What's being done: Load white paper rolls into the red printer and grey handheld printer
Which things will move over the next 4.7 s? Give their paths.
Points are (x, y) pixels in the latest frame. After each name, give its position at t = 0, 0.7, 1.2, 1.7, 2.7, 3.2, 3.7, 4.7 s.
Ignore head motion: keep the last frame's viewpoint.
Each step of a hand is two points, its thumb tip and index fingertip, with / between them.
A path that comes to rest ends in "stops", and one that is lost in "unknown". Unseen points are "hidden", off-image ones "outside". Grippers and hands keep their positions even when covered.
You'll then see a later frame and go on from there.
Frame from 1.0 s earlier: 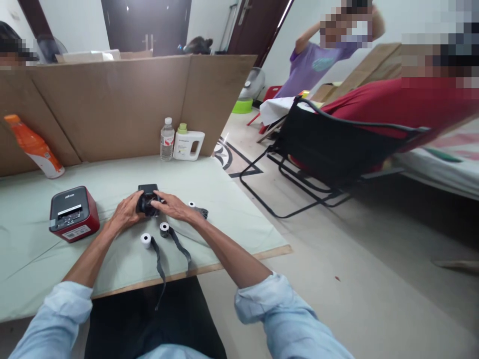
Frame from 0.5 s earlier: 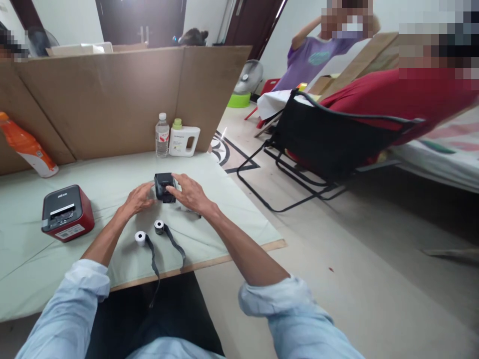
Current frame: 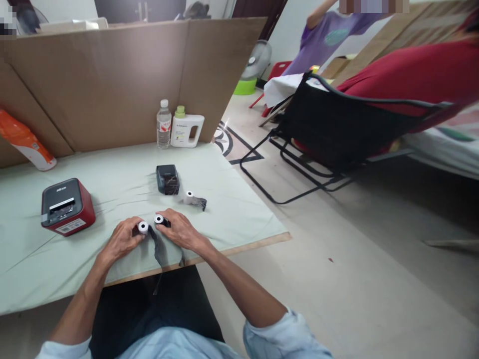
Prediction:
red and black printer: (68, 206) (68, 206) (64, 210) (122, 192) (128, 191) stops
white paper roll with dark tail: (143, 228) (130, 228) stops
white paper roll with dark tail: (159, 220) hidden hidden (144, 226) stops
left hand: (141, 236)/(144, 230) (87, 234)/(90, 217) (73, 227)/(57, 214) (127, 207)/(115, 186) (118, 209)/(113, 192) (118, 209)/(115, 197) (118, 207)/(115, 197) (119, 205)/(117, 193)
right hand: (157, 225)/(153, 218) (134, 226)/(134, 212) (65, 223)/(69, 209) (128, 202)/(126, 195) (139, 207)/(141, 185) stops

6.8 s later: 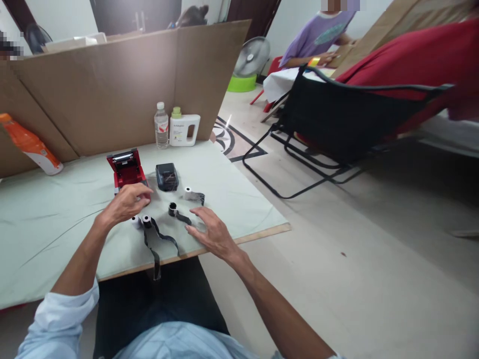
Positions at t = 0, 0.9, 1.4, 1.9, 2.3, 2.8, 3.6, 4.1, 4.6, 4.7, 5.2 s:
red and black printer: (129, 177) (129, 177) (129, 177) (129, 177) (129, 177) (129, 177) (123, 189) (125, 187) (126, 187) (124, 189) (73, 203)
white paper roll with dark tail: (136, 221) (132, 223) (127, 203) (130, 182) (132, 184) (131, 186) hidden hidden hidden hidden hidden
left hand: (148, 199)/(155, 197) (130, 226)/(136, 218) (114, 209)/(119, 204) (120, 184)/(125, 180) (122, 186)/(127, 182) (118, 184)/(123, 179) (114, 191)/(113, 173) (123, 204)/(118, 187) (127, 206)/(118, 183) (125, 206)/(117, 183) (77, 221)/(64, 199)
right hand: (188, 225)/(187, 212) (153, 231)/(149, 222) (140, 210)/(136, 199) (131, 192)/(131, 180) (133, 195)/(131, 190) (133, 194)/(133, 190) (130, 204)/(127, 196) (137, 199)/(137, 180) (134, 202)/(137, 180) (128, 203)/(135, 178) (74, 222)/(83, 195)

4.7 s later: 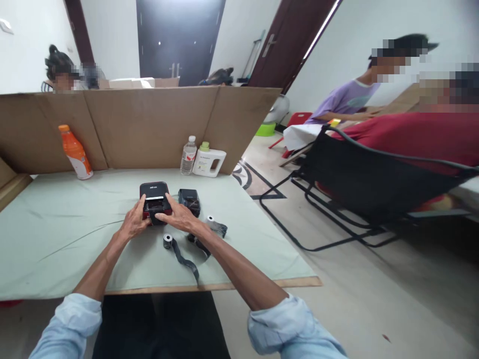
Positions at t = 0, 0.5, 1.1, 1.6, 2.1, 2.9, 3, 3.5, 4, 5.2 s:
red and black printer: (155, 201) (107, 204) stops
dark grey handheld printer: (189, 200) (189, 200) (189, 200) (189, 200) (189, 200) (165, 201) (161, 204) (158, 209) stops
left hand: (149, 218)/(145, 194) (102, 222)/(95, 199) (101, 219)/(102, 194) (127, 208)/(124, 200) (170, 210)/(170, 194) (157, 213)/(159, 204) (154, 216)/(155, 208) (153, 217)/(149, 199) (153, 206)/(157, 196) (154, 207)/(158, 196)
right hand: (155, 215)/(163, 193) (105, 222)/(114, 199) (151, 207)/(149, 191) (206, 216)/(200, 212) unknown

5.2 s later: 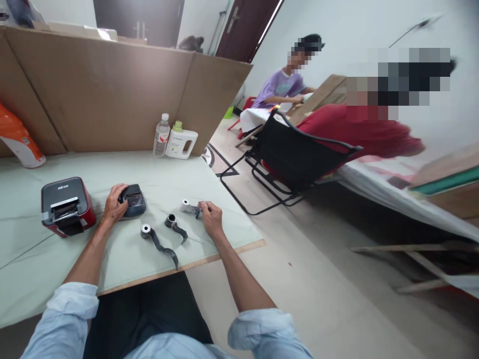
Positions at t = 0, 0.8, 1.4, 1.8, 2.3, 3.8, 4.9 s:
left hand: (127, 199)/(130, 186) (125, 202)/(129, 187) (125, 205)/(129, 189) (125, 205)/(133, 195) (128, 202)/(134, 198) (126, 203)/(133, 199) (135, 207)/(133, 195)
right hand: (202, 202)/(198, 206) (201, 202)/(197, 208) (201, 203)/(197, 209) (202, 203)/(198, 208) (207, 195)/(201, 198) (176, 193)/(169, 191) (193, 210)/(192, 211)

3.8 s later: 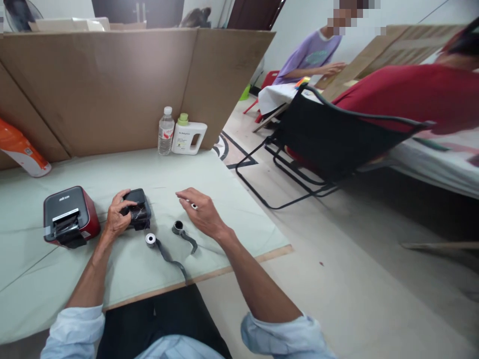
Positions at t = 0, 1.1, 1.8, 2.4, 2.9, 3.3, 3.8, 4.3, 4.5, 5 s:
left hand: (130, 210)/(137, 205) (139, 214)/(137, 202) (139, 215)/(139, 202) (140, 213)/(140, 202) (138, 216)/(138, 201) (132, 214)/(133, 203) (128, 210)/(132, 203) (135, 205)/(133, 201) (131, 215)/(133, 201) (132, 223)/(128, 201)
right hand: (181, 200)/(173, 198) (203, 216)/(201, 216) (193, 212)/(195, 211) (192, 212)/(194, 210) (192, 214)/(192, 210) (198, 207)/(197, 201) (153, 212)/(147, 198) (153, 217)/(149, 209) (153, 218)/(146, 209) (154, 223)/(147, 211)

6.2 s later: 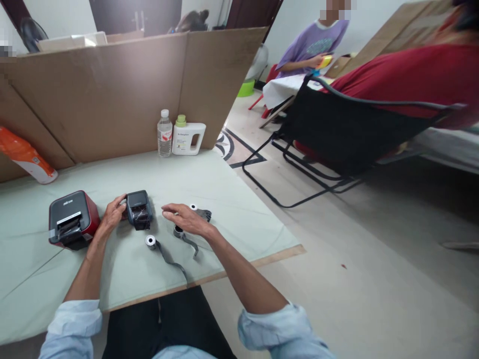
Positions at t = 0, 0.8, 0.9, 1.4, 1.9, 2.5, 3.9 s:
left hand: (128, 204)/(127, 194) (130, 213)/(128, 197) (130, 213)/(128, 197) (131, 211)/(129, 198) (130, 212)/(130, 197) (130, 212)/(130, 196) (129, 191)/(127, 195)
right hand: (163, 215)/(159, 213) (152, 224)/(143, 205) (151, 224)/(143, 204) (151, 224)/(145, 204) (152, 224)/(143, 204) (152, 224)/(145, 207) (149, 222)/(147, 209)

